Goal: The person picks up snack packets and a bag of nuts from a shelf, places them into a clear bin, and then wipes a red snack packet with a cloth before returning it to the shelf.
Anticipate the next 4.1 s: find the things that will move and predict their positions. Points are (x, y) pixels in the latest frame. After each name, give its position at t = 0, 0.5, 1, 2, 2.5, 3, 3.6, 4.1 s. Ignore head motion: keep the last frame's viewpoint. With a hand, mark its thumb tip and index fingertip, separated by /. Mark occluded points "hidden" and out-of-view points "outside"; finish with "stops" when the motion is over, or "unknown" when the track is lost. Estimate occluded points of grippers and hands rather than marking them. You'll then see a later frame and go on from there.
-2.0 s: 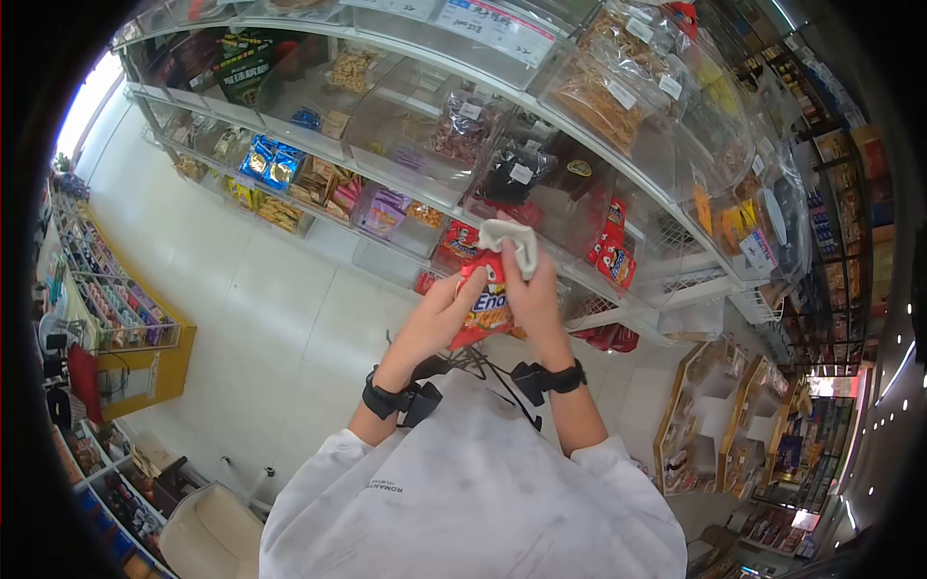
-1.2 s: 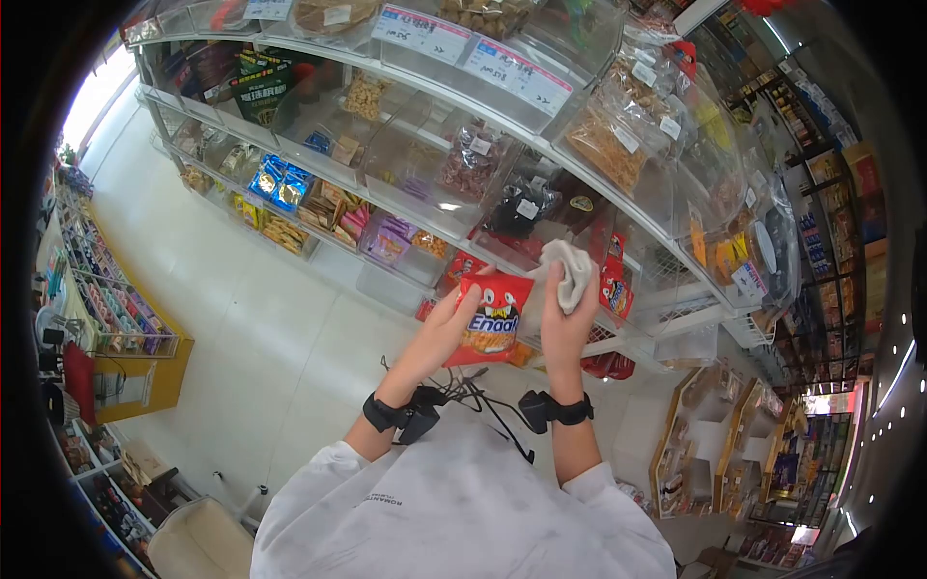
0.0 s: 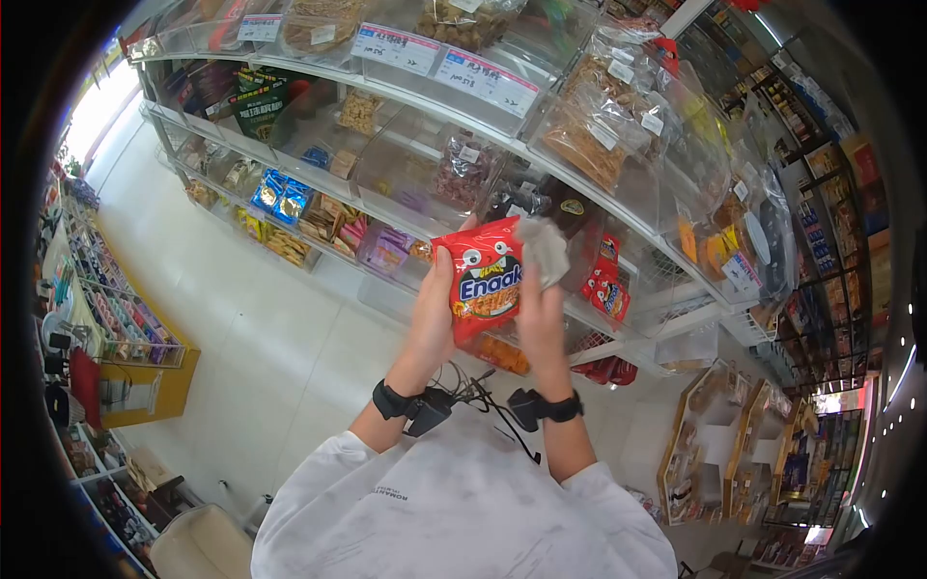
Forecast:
white cloth: (543, 249) (543, 273) (546, 284) (504, 308) (577, 333) (628, 312) (658, 324) (624, 288)
red Enaak snack packet: (484, 279) (483, 283) (481, 283) (442, 264) (522, 307) (560, 308) (645, 281) (607, 245)
left hand: (438, 244)/(473, 223) (441, 249)/(469, 249) (437, 249)/(450, 244) (425, 263)/(457, 264) (511, 279)/(520, 278) (606, 303)/(603, 304) (614, 305)/(603, 295) (589, 307)/(586, 299)
right hand: (525, 266)/(521, 246) (528, 291)/(516, 265) (512, 305)/(515, 276) (466, 364)/(462, 321) (572, 327)/(569, 299) (612, 341)/(629, 307) (675, 290)/(667, 283) (614, 299)/(625, 289)

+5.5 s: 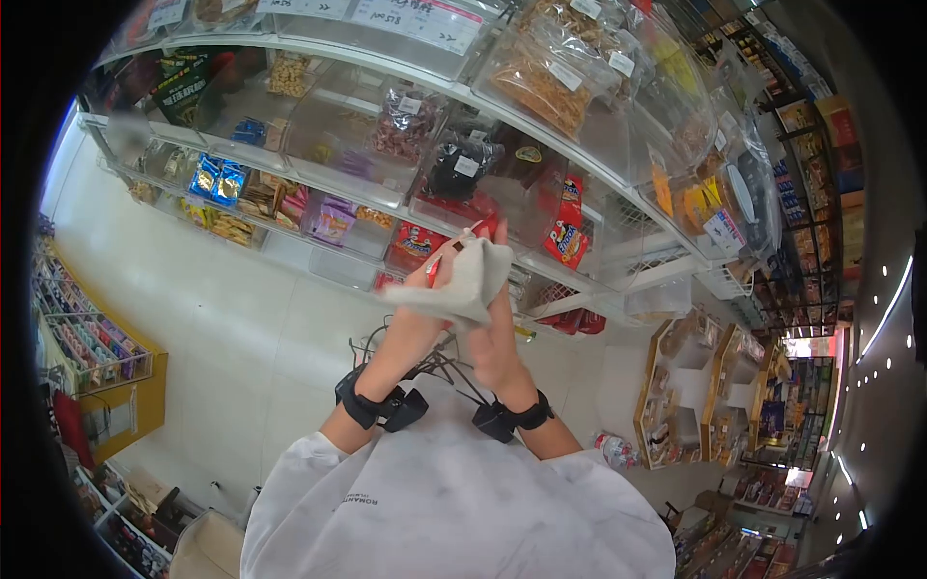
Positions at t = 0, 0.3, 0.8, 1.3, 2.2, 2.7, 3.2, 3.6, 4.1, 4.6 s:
white cloth: (463, 284) (501, 228) (504, 256) (564, 234) (495, 286) (563, 307) (626, 317) (664, 338) (619, 323) (576, 325)
red Enaak snack packet: (452, 255) (463, 299) (465, 315) (522, 252) (456, 274) (544, 284) (618, 284) (629, 305) (602, 300) (556, 281)
left hand: (471, 273)/(471, 240) (448, 259)/(474, 275) (462, 247)/(489, 255) (495, 254)/(479, 214) (410, 232)/(454, 237) (513, 236)/(512, 216) (598, 259)/(603, 271) (615, 269)/(615, 271) (580, 257)/(586, 265) (482, 232)/(481, 223)
right hand: (467, 314)/(471, 246) (515, 243)/(560, 204) (472, 298)/(468, 251) (532, 263)/(527, 247) (471, 321)/(478, 268) (565, 302)/(551, 286) (618, 348)/(622, 324) (678, 331)/(682, 312) (629, 311)/(611, 302) (584, 290)/(565, 289)

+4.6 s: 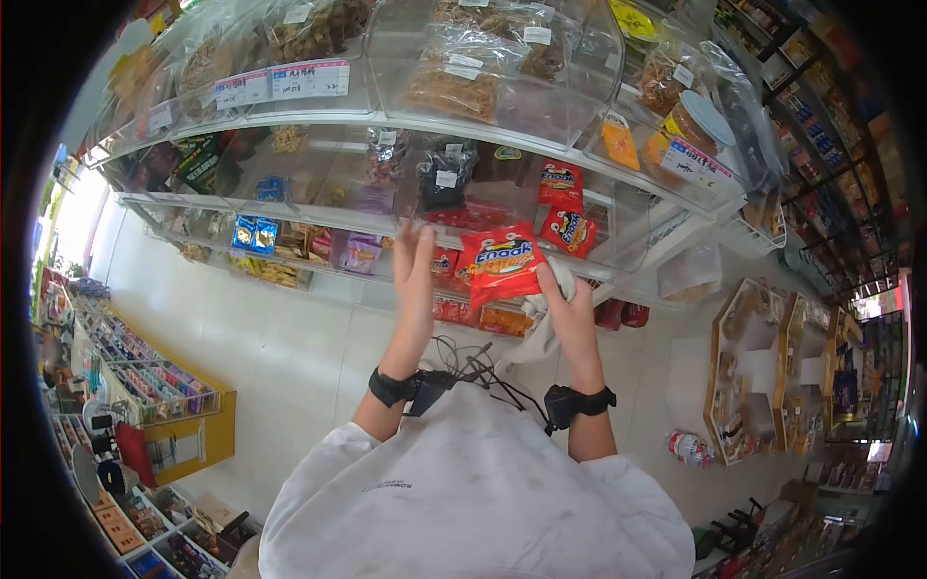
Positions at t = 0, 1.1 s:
white cloth: (547, 307) (570, 274)
red Enaak snack packet: (503, 262) (552, 199)
left hand: (422, 231)/(434, 224) outside
right hand: (544, 267)/(534, 272) (578, 229)/(571, 232)

